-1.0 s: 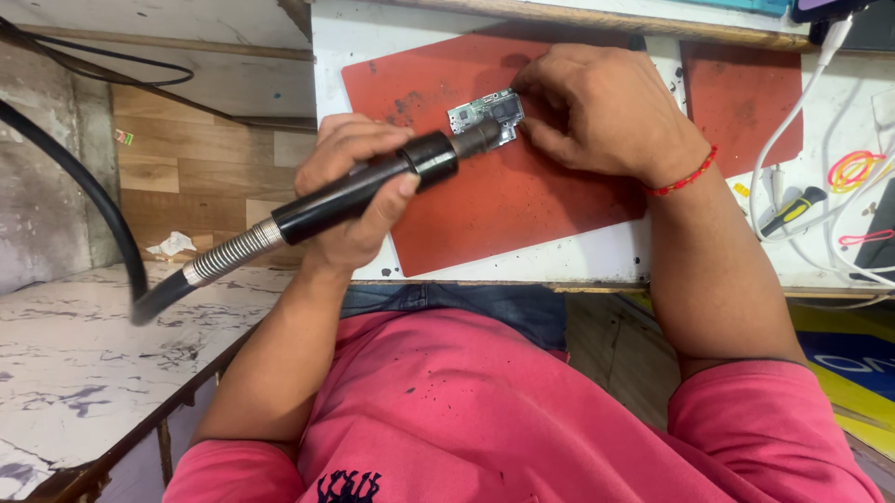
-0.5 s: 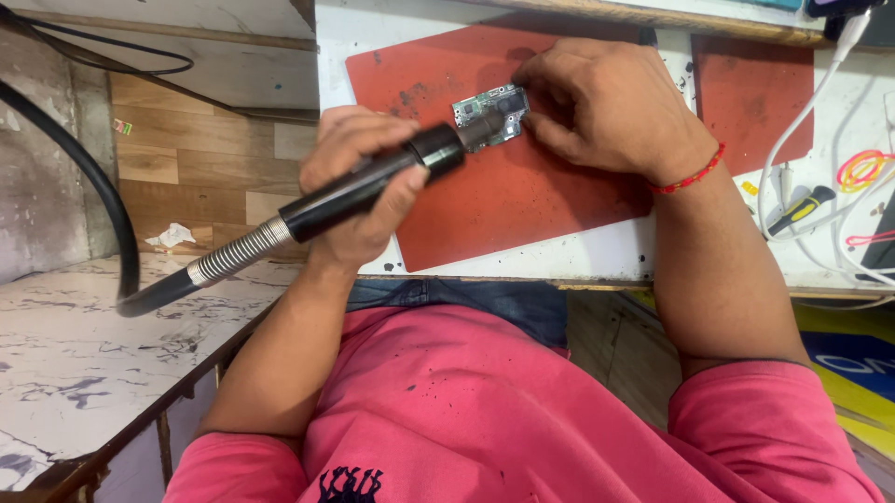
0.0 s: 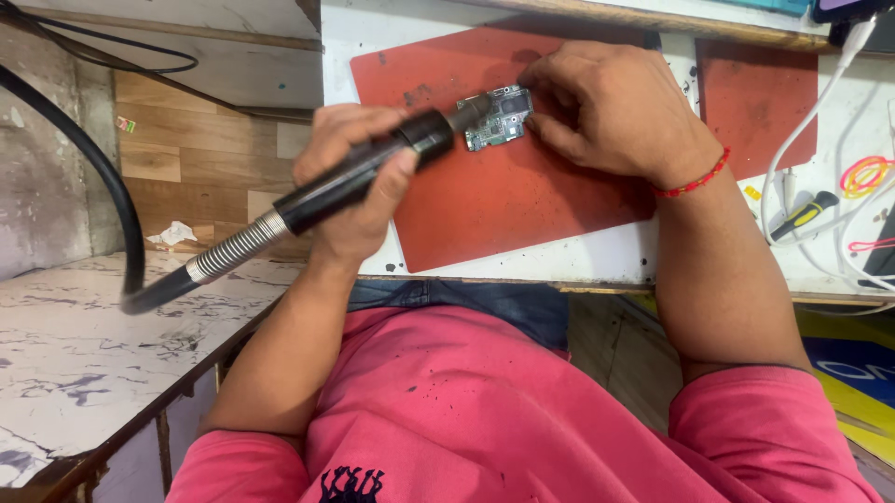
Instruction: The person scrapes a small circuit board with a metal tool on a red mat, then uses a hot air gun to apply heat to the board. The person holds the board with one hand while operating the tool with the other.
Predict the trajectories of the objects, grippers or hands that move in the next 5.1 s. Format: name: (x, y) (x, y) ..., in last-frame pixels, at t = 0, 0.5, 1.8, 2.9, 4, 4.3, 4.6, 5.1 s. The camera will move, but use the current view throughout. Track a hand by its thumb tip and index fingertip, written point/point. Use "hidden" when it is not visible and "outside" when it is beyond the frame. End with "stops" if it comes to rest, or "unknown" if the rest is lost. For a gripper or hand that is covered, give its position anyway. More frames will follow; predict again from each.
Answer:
black hot air gun with metal nozzle: (350, 182) (349, 171) (347, 189) (350, 187) (333, 174) (344, 183) (353, 192) (340, 177)
left hand: (411, 152)/(391, 118) (414, 144)/(390, 105) (416, 175)/(400, 141) (408, 164)/(395, 136) (389, 145)/(374, 115) (406, 167)/(388, 132) (417, 178)/(402, 141) (405, 157)/(384, 122)

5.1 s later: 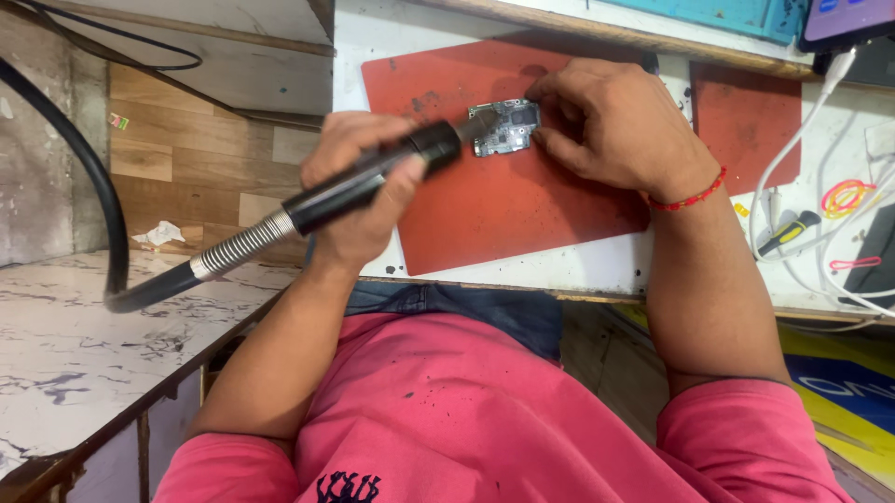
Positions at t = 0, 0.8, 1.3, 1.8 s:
black hot air gun with metal nozzle: (358, 183) (353, 184) (367, 192) (370, 199)
left hand: (422, 166)/(402, 132) (415, 165)/(396, 131) (430, 178)/(414, 142) (431, 185)/(418, 150)

